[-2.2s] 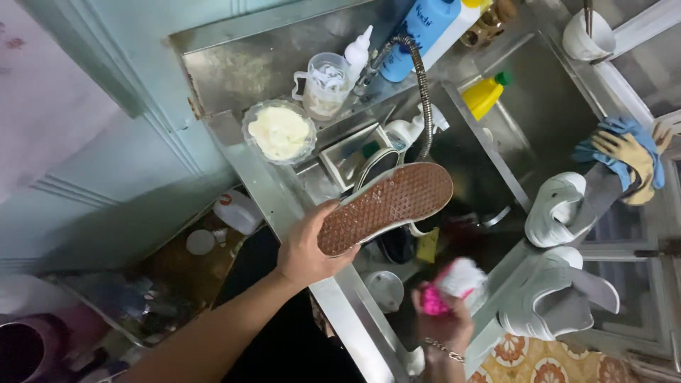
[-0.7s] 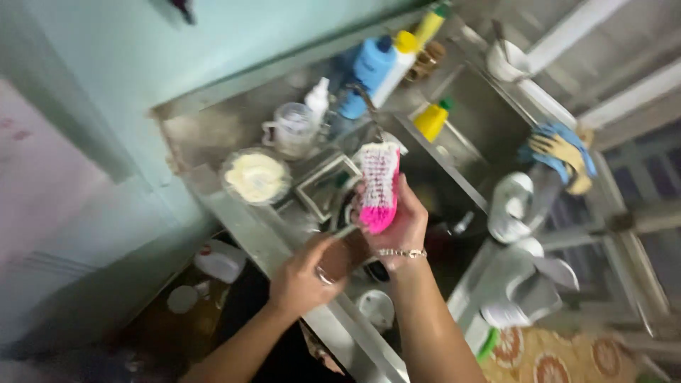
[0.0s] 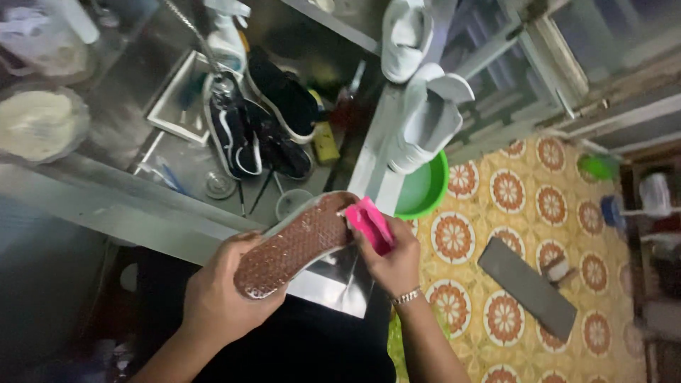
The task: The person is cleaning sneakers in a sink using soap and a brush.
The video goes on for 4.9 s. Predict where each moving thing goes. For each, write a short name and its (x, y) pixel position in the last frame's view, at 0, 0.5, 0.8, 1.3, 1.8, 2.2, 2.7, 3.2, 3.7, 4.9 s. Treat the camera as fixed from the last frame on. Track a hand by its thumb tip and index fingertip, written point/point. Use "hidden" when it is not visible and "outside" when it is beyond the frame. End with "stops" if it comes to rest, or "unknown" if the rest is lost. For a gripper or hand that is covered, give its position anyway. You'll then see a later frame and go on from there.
sneaker with brown waffle sole: (298, 243) (294, 247) (289, 250) (226, 208) (228, 211) (248, 226) (285, 247) (279, 249) (284, 246) (288, 245)
pink scrub brush: (369, 226) (354, 221) (353, 214) (328, 185) (352, 192) (374, 198) (324, 235) (336, 197) (322, 210) (314, 255)
left hand: (284, 284)/(254, 236) (282, 290)/(252, 249) (278, 290)/(247, 253) (225, 264)/(172, 237) (222, 262)/(170, 240) (237, 276)/(190, 248) (274, 294)/(238, 263) (271, 291)/(236, 265) (271, 292)/(236, 264) (276, 291)/(241, 257)
right hand: (357, 233)/(371, 221) (347, 226)/(362, 218) (346, 220)/(355, 214) (328, 203)/(335, 184) (283, 206)/(281, 192) (367, 202)/(373, 187) (326, 232)/(343, 217) (318, 213)/(332, 201) (314, 217)/(325, 203) (317, 251)/(329, 244)

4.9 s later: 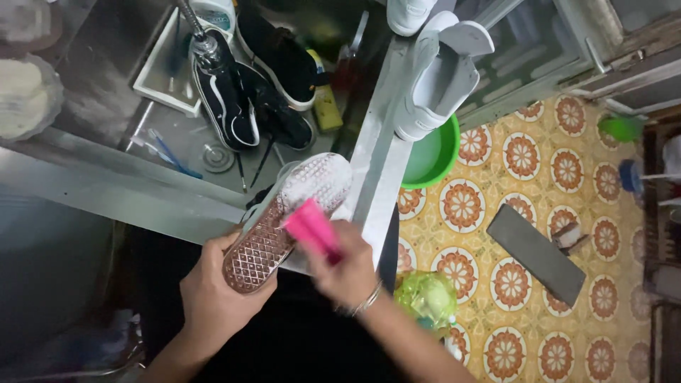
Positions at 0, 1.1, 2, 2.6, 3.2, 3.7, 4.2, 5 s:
pink scrub brush: (313, 230) (303, 235) (289, 266) (270, 276) (278, 241) (305, 200) (257, 263) (322, 214)
left hand: (274, 268)/(234, 234) (285, 258)/(253, 208) (289, 270)/(249, 210) (283, 269)/(250, 212) (282, 269)/(250, 213) stops
right hand: (316, 226)/(329, 218) (302, 245)/(315, 237) (292, 269)/(298, 254) (276, 273)/(283, 255) (279, 250)/(293, 240) (283, 233)/(292, 218) (266, 260)/(269, 234) (303, 238)/(311, 220)

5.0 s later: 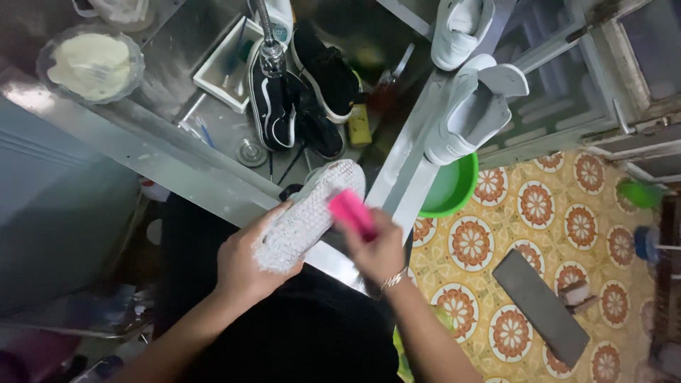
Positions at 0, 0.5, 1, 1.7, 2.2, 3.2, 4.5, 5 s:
sneaker with brown waffle sole: (309, 215) (309, 215) (310, 214) (312, 213) (321, 225) stops
pink scrub brush: (352, 215) (347, 224) (315, 261) (328, 249) (407, 218) (396, 190) (367, 200) (341, 238)
left hand: (304, 258)/(288, 200) (302, 256)/(286, 201) (300, 257)/(288, 201) (302, 255)/(289, 200) (299, 268)/(292, 216) (295, 272)/(288, 223) (300, 274)/(288, 223) (301, 272)/(291, 220)
right hand: (331, 234)/(340, 219) (330, 237)/(344, 232) (315, 266)/(325, 245) (318, 257)/(326, 237) (380, 225)/(395, 223) (370, 201)/(381, 199) (346, 215)/(364, 213) (342, 240)/(356, 225)

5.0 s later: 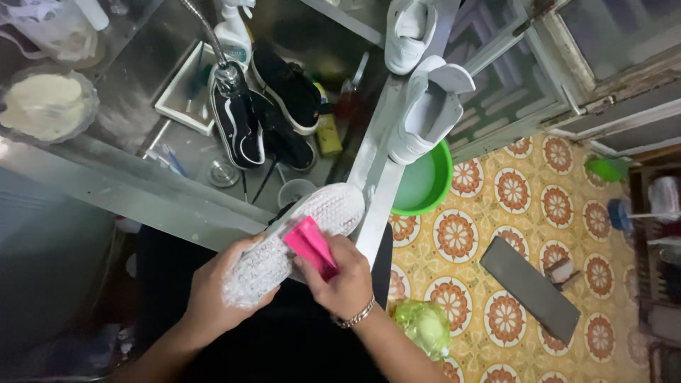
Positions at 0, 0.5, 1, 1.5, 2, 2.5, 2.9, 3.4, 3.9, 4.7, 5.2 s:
sneaker with brown waffle sole: (293, 240) (293, 245) (295, 239) (300, 234) stops
pink scrub brush: (311, 248) (368, 218) (329, 254) (331, 243) (342, 237) (277, 287) (303, 248) (266, 275) (305, 234) (313, 236) (365, 186)
left hand: (276, 287)/(259, 237) (280, 288)/(260, 241) (280, 281)/(259, 233) (288, 277)/(265, 230) (287, 280)/(264, 229) stops
right hand: (311, 250)/(324, 233) (347, 228)/(358, 232) (326, 258)/(338, 246) (323, 250)/(333, 249) (322, 253)/(335, 249) (284, 290)/(291, 269) (291, 267)/(305, 252) (273, 281)/(274, 256) (291, 258)/(300, 240) (312, 241)/(325, 226) (348, 195)/(363, 194)

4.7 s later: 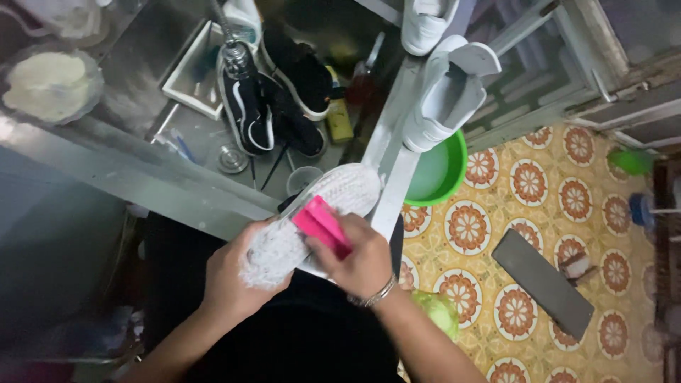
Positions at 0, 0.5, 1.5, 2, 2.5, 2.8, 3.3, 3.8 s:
pink scrub brush: (322, 227) (377, 175) (349, 192) (394, 182) (356, 220) (348, 229) (356, 222) (390, 203)
right hand: (321, 232)/(335, 216) (359, 184)/(375, 183) (346, 197)/(360, 187) (374, 194)/(385, 202) (351, 226)/(364, 220) (346, 234)/(358, 225) (348, 230)/(359, 222) (368, 215)/(382, 218)

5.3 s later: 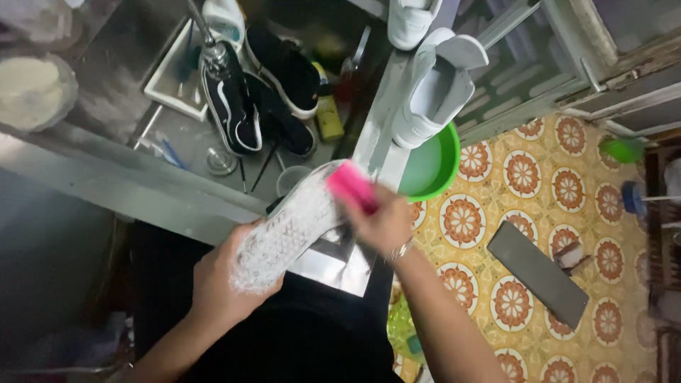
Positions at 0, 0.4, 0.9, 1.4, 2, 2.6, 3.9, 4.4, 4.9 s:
pink scrub brush: (352, 187) (344, 185) (315, 240) (324, 232) (365, 206) (371, 196) (328, 201) (350, 184) (344, 217)
right hand: (336, 204)/(348, 191) (327, 207)/(340, 201) (307, 253)/(316, 239) (315, 244)/(335, 237) (335, 227)/(349, 230) (347, 211)/(359, 207) (312, 219)/(322, 200) (343, 197)/(359, 194) (326, 228)/(341, 215)

